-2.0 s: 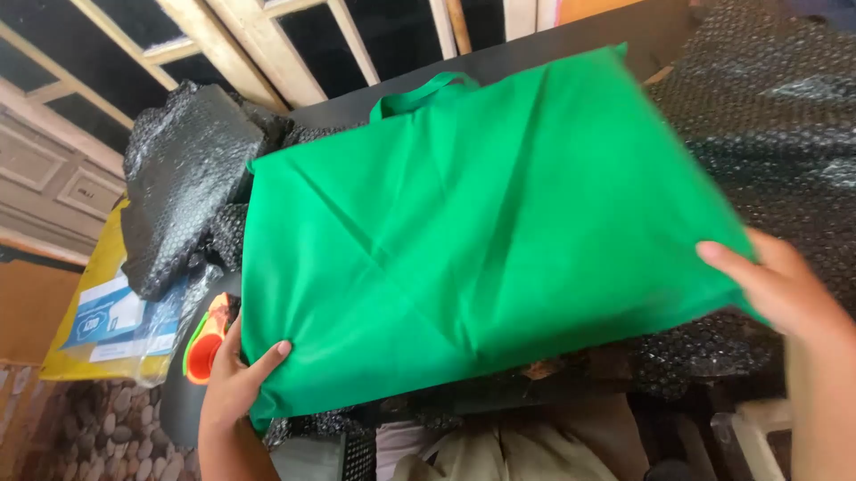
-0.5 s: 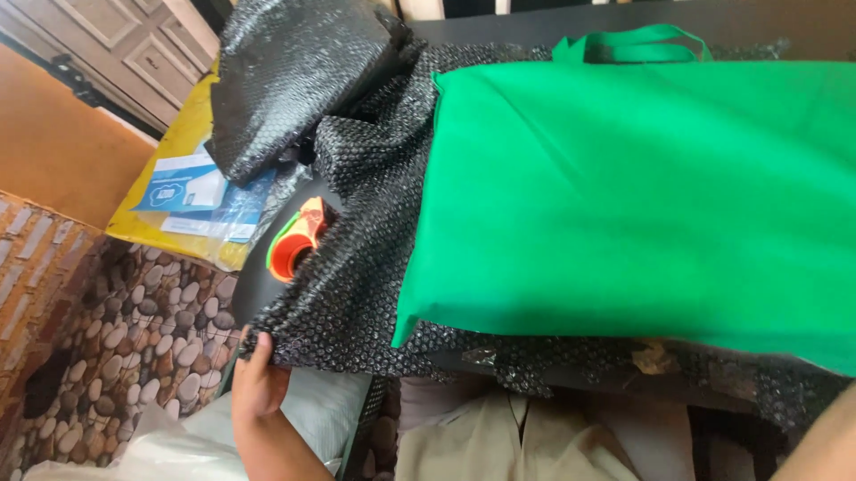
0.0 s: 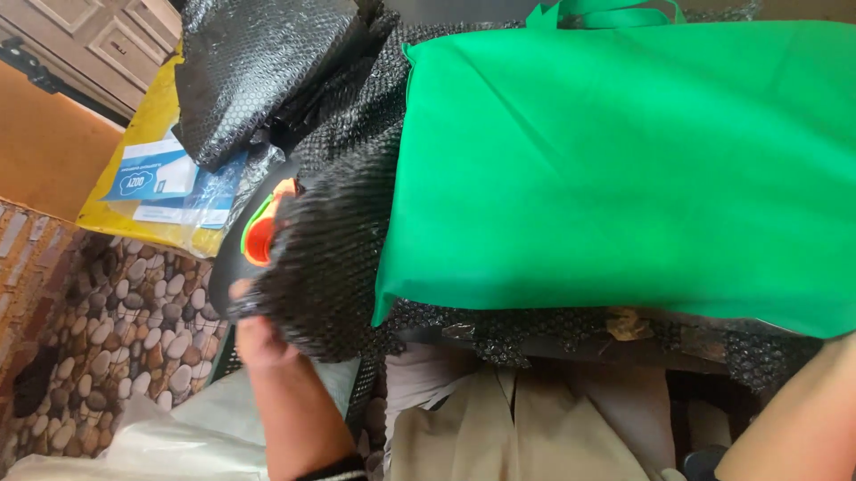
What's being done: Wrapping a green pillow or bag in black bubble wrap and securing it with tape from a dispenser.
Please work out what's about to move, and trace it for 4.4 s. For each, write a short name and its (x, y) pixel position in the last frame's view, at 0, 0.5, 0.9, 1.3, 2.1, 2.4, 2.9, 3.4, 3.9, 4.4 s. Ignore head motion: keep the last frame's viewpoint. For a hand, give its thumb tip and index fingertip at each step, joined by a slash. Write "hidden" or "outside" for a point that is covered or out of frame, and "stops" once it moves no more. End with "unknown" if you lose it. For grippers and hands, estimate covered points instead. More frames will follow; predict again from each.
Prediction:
large black bubble wrap sheet: (334, 247) (439, 222) (435, 223) (443, 260) (455, 234) (438, 231) (448, 238) (443, 226) (428, 253) (426, 251)
left hand: (279, 313)/(267, 283) (495, 347)/(499, 330) (472, 335)/(482, 317) (347, 109)/(369, 112) outside/(542, 2) (450, 36)/(448, 44) (519, 202)/(537, 147) (516, 190)/(517, 132) (540, 236)/(525, 132) (535, 248)/(529, 143)

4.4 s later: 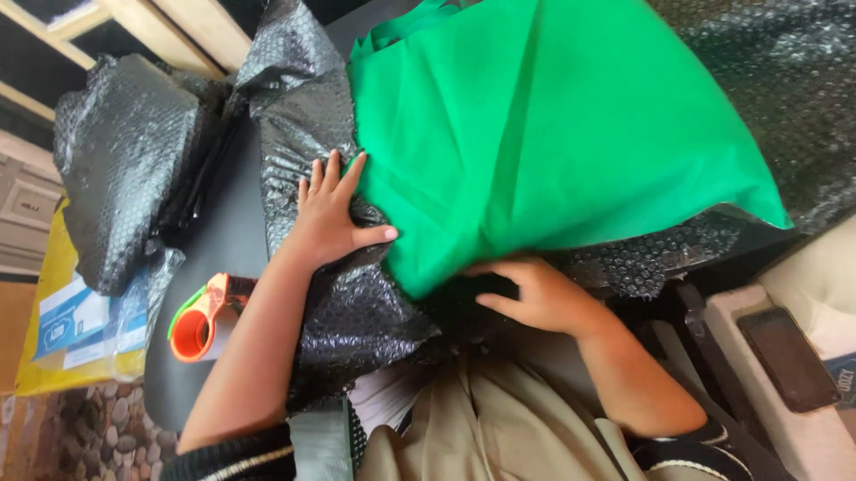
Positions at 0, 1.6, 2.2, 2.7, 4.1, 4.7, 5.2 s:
large black bubble wrap sheet: (348, 281) (817, 53) (575, 160) (528, 184) (503, 145) (488, 152) (514, 164)
left hand: (400, 243)/(363, 155) (412, 236)/(373, 155) (404, 232)/(369, 160) (376, 199)/(360, 151) (327, 152)/(334, 149) (329, 159)/(333, 138) (402, 241)/(398, 205)
right hand: (481, 299)/(475, 274) outside (648, 417)/(577, 383) (439, 121)/(455, 61) (342, 211)/(335, 183) (453, 280)/(451, 280) (469, 275)/(452, 270)

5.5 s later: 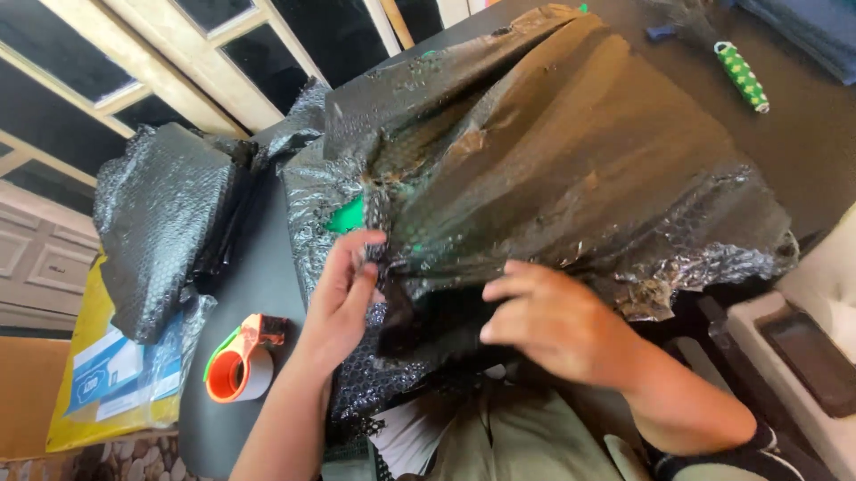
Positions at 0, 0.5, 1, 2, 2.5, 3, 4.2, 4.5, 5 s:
large black bubble wrap sheet: (535, 194) (513, 208) (522, 193) (530, 206) (513, 223) (509, 225) (513, 238) (511, 239) (506, 236)
left hand: (362, 266)/(380, 237) (383, 256)/(345, 228) (375, 214)/(355, 198) (350, 213)/(330, 199) (428, 418)/(433, 387) (599, 360)/(612, 324) (606, 323)/(583, 341) stops
right hand: (510, 336)/(485, 337) (497, 379)/(489, 383) (498, 373)/(496, 381) (673, 307)/(649, 309) (638, 322)/(638, 328) (649, 329)/(654, 332) (622, 327)/(626, 323) stops

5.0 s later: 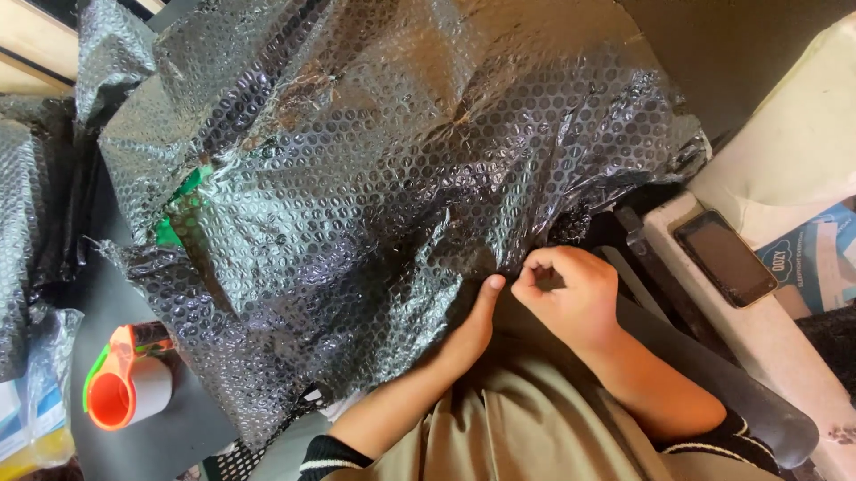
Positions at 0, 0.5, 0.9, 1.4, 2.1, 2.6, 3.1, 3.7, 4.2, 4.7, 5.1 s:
large black bubble wrap sheet: (395, 180) (391, 179) (391, 177) (393, 180) (392, 178) (398, 178) (398, 176) (399, 172) (391, 168) (391, 163) (394, 160)
left hand: (513, 263)/(494, 275) (419, 288)/(482, 277) (438, 261)/(477, 267) (500, 253)/(487, 257) (503, 253)/(479, 252) (475, 257)/(470, 252) (472, 251)/(487, 244) (465, 250)/(479, 237) (520, 231)/(480, 240) (512, 219)/(463, 209) (510, 233)/(461, 207)
right hand: (526, 267)/(526, 269) (517, 268)/(518, 262) (518, 266)/(517, 271) (525, 268)/(522, 269) (504, 267)/(514, 252) (526, 251)/(522, 255) (531, 261)/(527, 270) (510, 255)/(535, 241) (519, 239)/(525, 253) (531, 237)/(531, 254) (533, 240)/(546, 219)

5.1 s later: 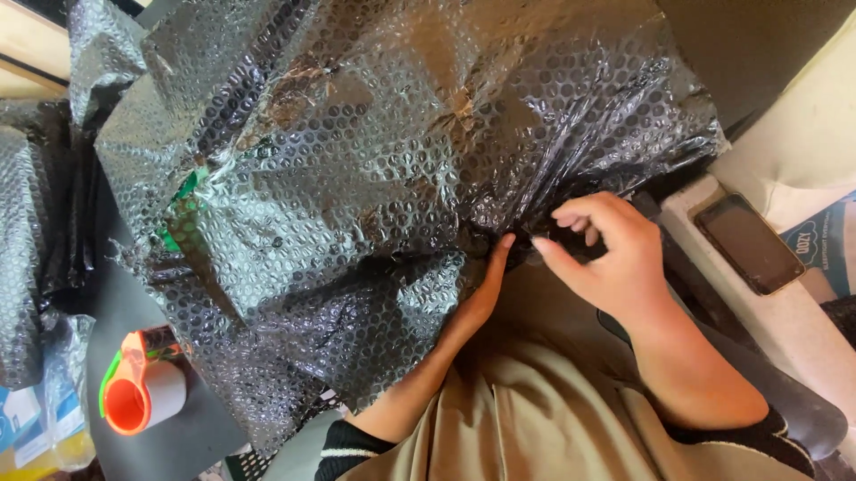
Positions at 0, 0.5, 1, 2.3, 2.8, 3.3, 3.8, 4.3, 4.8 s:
left hand: (518, 233)/(467, 205) (536, 208)/(482, 207) (538, 216)/(499, 212) (497, 241)/(517, 221) (490, 227)/(515, 218) (489, 228)/(511, 224) (489, 252)/(506, 238) (513, 258)/(472, 245) (519, 243)/(478, 236)
right hand: (542, 240)/(556, 218) (541, 222)/(543, 228) (531, 223)/(550, 219) (599, 236)/(596, 220) (556, 225)/(561, 237) (555, 257)/(559, 268) (566, 268)/(568, 277) (543, 285)/(551, 256) (551, 246)/(542, 239)

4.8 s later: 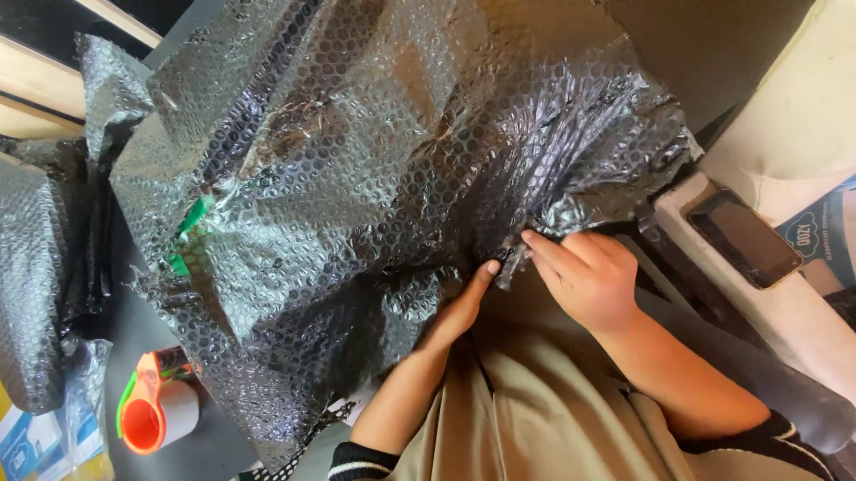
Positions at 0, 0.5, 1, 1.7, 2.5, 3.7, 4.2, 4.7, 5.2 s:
large black bubble wrap sheet: (388, 180) (392, 175) (390, 172) (375, 143) (292, 156) (349, 116) (317, 126) (350, 101) (401, 122)
left hand: (505, 243)/(468, 240) (500, 244)/(470, 254) (503, 252)/(492, 267) outside/(204, 452) (226, 395)/(188, 312) (253, 197)/(243, 178) (167, 197)/(195, 185) (186, 54)/(170, 19) (221, 78)/(193, 55)
right hand: (537, 246)/(527, 240) (508, 272)/(511, 272) (505, 250)/(490, 254) (535, 243)/(520, 233) (387, 271)/(362, 237) (200, 210)/(187, 197) (182, 185)/(146, 161) (189, 195)/(134, 150) outside

